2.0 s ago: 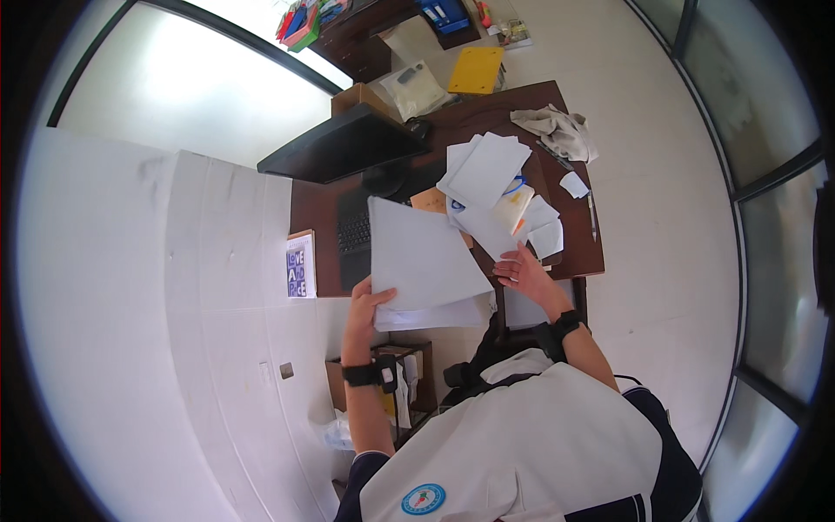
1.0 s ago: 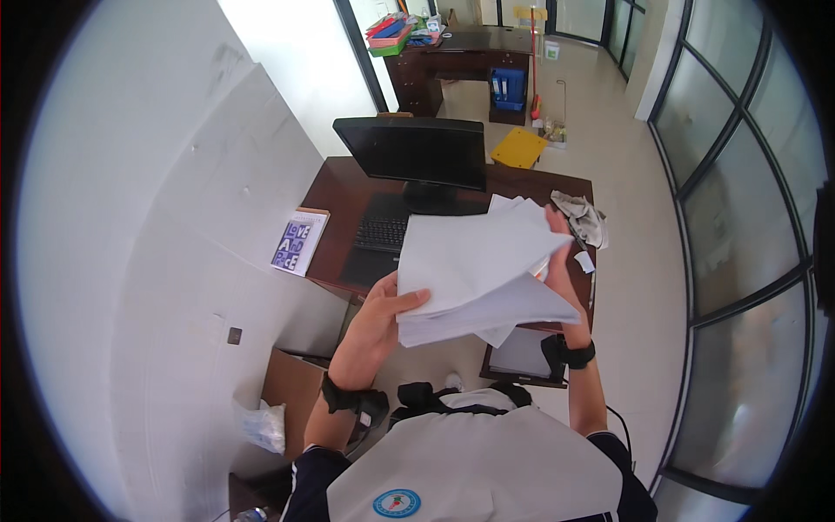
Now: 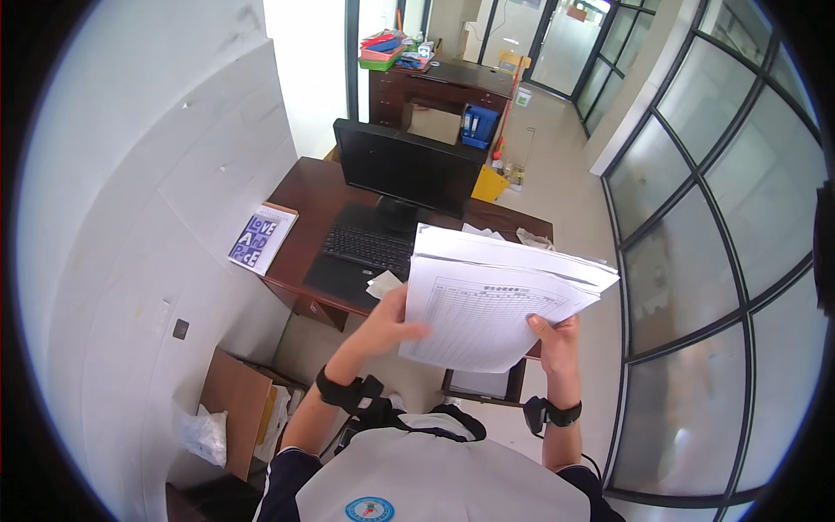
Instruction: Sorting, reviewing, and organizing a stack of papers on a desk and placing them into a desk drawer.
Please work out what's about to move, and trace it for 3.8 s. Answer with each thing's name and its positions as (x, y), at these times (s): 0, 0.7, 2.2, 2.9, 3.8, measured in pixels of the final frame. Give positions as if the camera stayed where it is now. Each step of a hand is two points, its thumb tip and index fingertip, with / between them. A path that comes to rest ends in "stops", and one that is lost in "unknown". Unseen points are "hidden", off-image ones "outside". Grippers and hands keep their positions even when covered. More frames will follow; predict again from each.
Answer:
thick stack of printed forms: (496, 300) (496, 297) (547, 313) (545, 358) (498, 416)
left hand: (429, 312)/(441, 281) (478, 292)/(474, 282) (499, 336)/(499, 331) (506, 363)/(508, 361) (470, 419)/(471, 418)
right hand: (529, 320)/(539, 293) (518, 310)/(525, 301) (569, 325)/(568, 322) (561, 374)/(563, 366) (521, 399)/(512, 392)

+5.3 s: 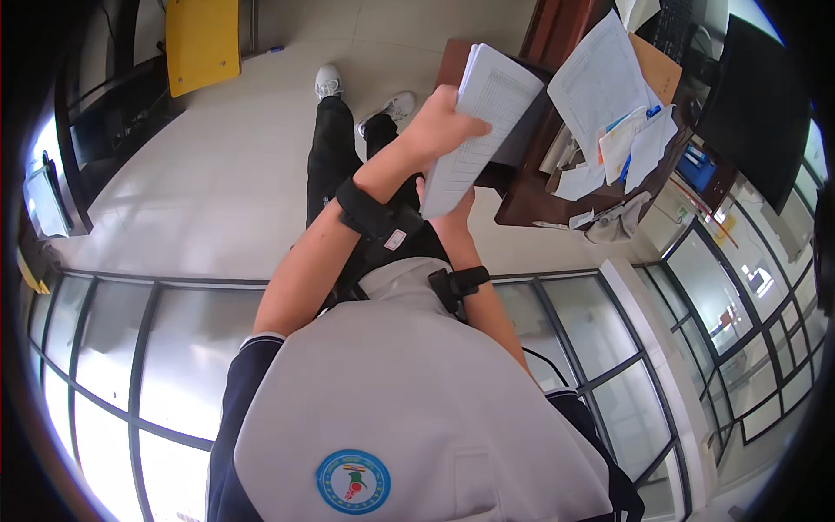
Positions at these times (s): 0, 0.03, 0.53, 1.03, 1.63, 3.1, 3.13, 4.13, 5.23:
thick stack of printed forms: (480, 128) (482, 128) (482, 123) (467, 109) (492, 117) (479, 118) (481, 117) (474, 114) (480, 129)
single printed form sheet: (595, 85) (595, 85) (595, 85) (595, 85) (595, 85) (595, 85) (595, 85) (595, 85) (646, 107)
left hand: (485, 133)/(478, 118) (488, 131)/(482, 117) (466, 118)/(447, 106) (424, 89)/(407, 90) (472, 109)/(455, 97) (438, 84)/(419, 67) (439, 84)/(419, 66) (437, 92)/(427, 80) outside
right hand: (425, 176)/(437, 163) (427, 176)/(436, 161) (385, 175)/(393, 166) (388, 181)/(400, 176) (378, 202)/(387, 174) (431, 139)/(433, 150) (439, 140)/(440, 150) (478, 139)/(486, 137) (622, 151)/(631, 134)

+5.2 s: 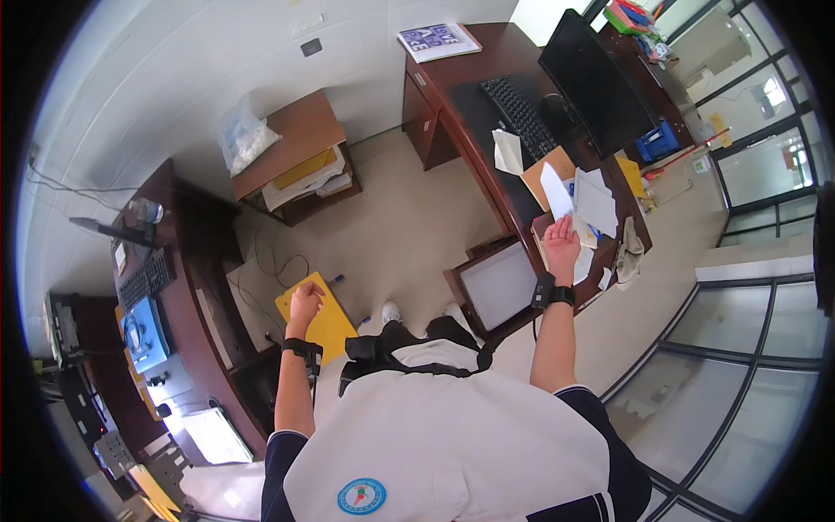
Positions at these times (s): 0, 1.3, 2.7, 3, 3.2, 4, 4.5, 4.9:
thin stack of printed forms: hidden (553, 196) (525, 160) (520, 164) (529, 154) (521, 106) (520, 196) (515, 281)
single printed form sheet: (558, 196) (554, 229) (539, 195) (536, 194) (519, 205) (507, 201) (509, 197) (511, 193)
left hand: (316, 294)/(324, 292) (531, 186)/(531, 185) (510, 135)/(506, 144) (513, 144)/(508, 149) (523, 134)/(521, 139) (503, 78)/(504, 82) (504, 162)/(512, 166) (536, 181)/(570, 181)
right hand: (574, 228)/(567, 216) (529, 269)/(525, 264) (534, 245)/(528, 238) (528, 236)/(520, 230) (511, 242)/(504, 240) (491, 225)/(483, 229) (535, 236)/(526, 227) (515, 299)/(508, 292)

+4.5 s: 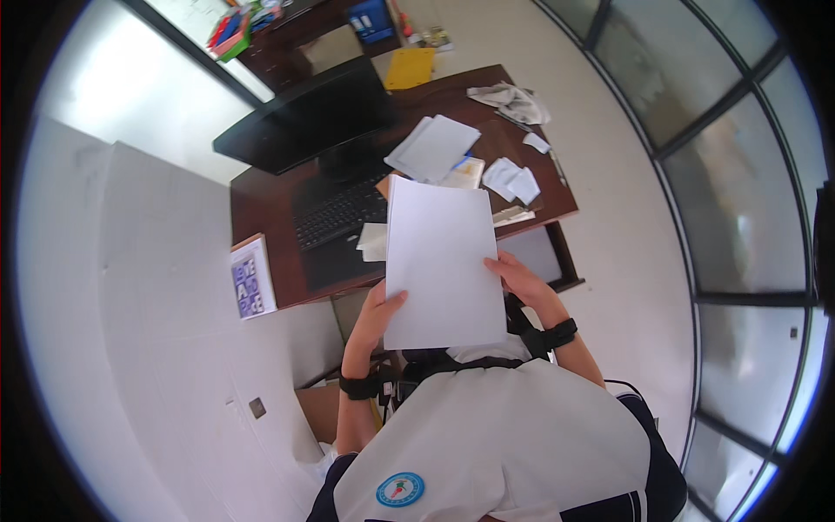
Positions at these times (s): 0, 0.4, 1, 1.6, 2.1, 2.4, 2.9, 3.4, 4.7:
thin stack of printed forms: (442, 265) (528, 279) (529, 289) (555, 289) (561, 289) (551, 283) (523, 260) (519, 247) (518, 263)
left hand: (407, 295)/(410, 277) (435, 275)/(437, 223) (495, 307)/(470, 255) (539, 326)/(535, 315) (546, 304)/(543, 297) (540, 321)/(540, 316) (549, 281)/(553, 279) (538, 262)/(538, 268) (478, 359)/(482, 351)
right hand: (489, 259)/(475, 261) (547, 288)/(539, 295) (546, 307)/(545, 316) (595, 287)/(582, 293) (591, 275)/(586, 269) (573, 255)/(569, 251) (541, 227)/(536, 225) (542, 235)/(541, 228) (532, 278)/(533, 278)

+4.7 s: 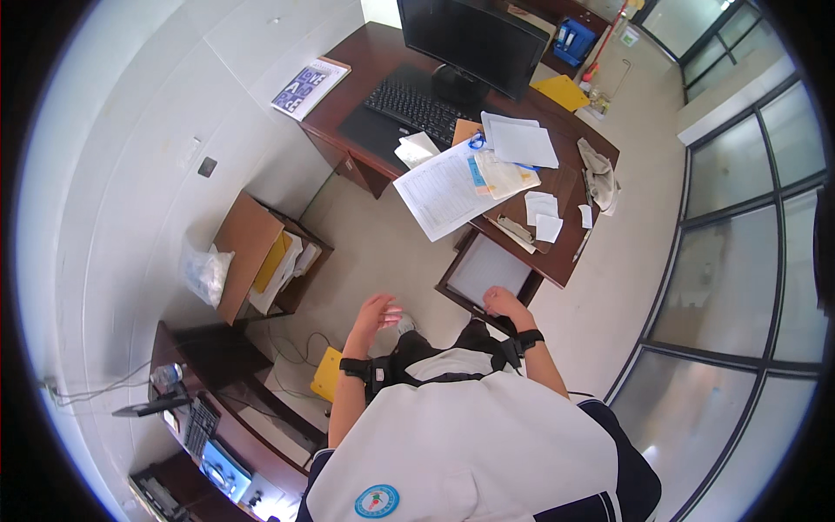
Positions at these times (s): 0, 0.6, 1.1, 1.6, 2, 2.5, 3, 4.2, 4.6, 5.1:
bundle of small white papers: (519, 141) (519, 141) (519, 141) (519, 141) (527, 148) (537, 139) (511, 137) (418, 379) (429, 379) (460, 355)
small printed table sheet: hidden hidden hidden hidden hidden hidden hidden (475, 253) (476, 337) hidden
left hand: (388, 300)/(395, 300) (359, 271)/(367, 275) (338, 217)/(344, 225) (393, 176)/(394, 185) (399, 153)/(400, 160) (389, 149)/(389, 154) (476, 105)/(499, 87) (452, 241)/(459, 242) (421, 339)/(429, 341) (425, 324)/(440, 329)
right hand: (483, 298)/(483, 299) (493, 225)/(507, 216) (486, 202)/(505, 187) (481, 191)/(502, 180) (498, 172)/(520, 166) (536, 160)/(542, 160) (531, 174)/(537, 169) (415, 412)/(420, 403) (417, 387)/(422, 390) (431, 346)/(444, 353)

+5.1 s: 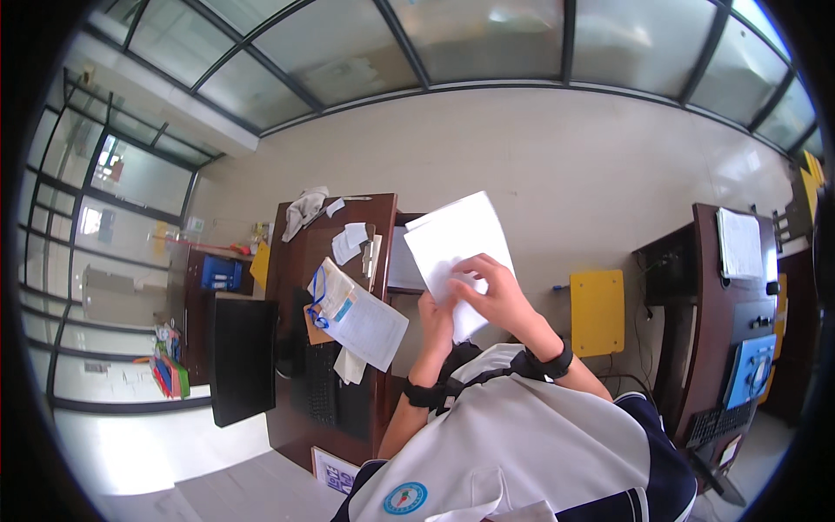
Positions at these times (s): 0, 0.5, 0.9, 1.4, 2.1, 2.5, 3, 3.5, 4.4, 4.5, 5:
bundle of small white papers: (459, 254) (416, 268) (394, 261) (373, 247) (398, 259) (375, 275) (395, 267) (479, 247) (507, 226) (496, 221) (466, 191)
small printed table sheet: hidden hidden hidden (384, 270) (394, 274) (403, 266) (403, 266) hidden hidden hidden hidden
left hand: (457, 297)/(457, 281) (411, 289)/(412, 281) (391, 279)/(388, 272) (343, 277)/(358, 276) (335, 292)/(321, 271) (367, 301)/(379, 307) (410, 286)/(405, 296) (478, 265)/(458, 287) (436, 245)/(438, 246) (432, 238)/(434, 240) (426, 212)/(422, 220)
right hand: (459, 284)/(463, 269) (453, 266)/(467, 246) (433, 261)/(442, 251) (420, 234)/(423, 236) (438, 249)/(438, 256) (433, 262)/(433, 269) (419, 282)/(444, 242) (495, 243)/(488, 236) (570, 230)/(565, 212) (558, 208)/(550, 206) (513, 189)/(507, 184)

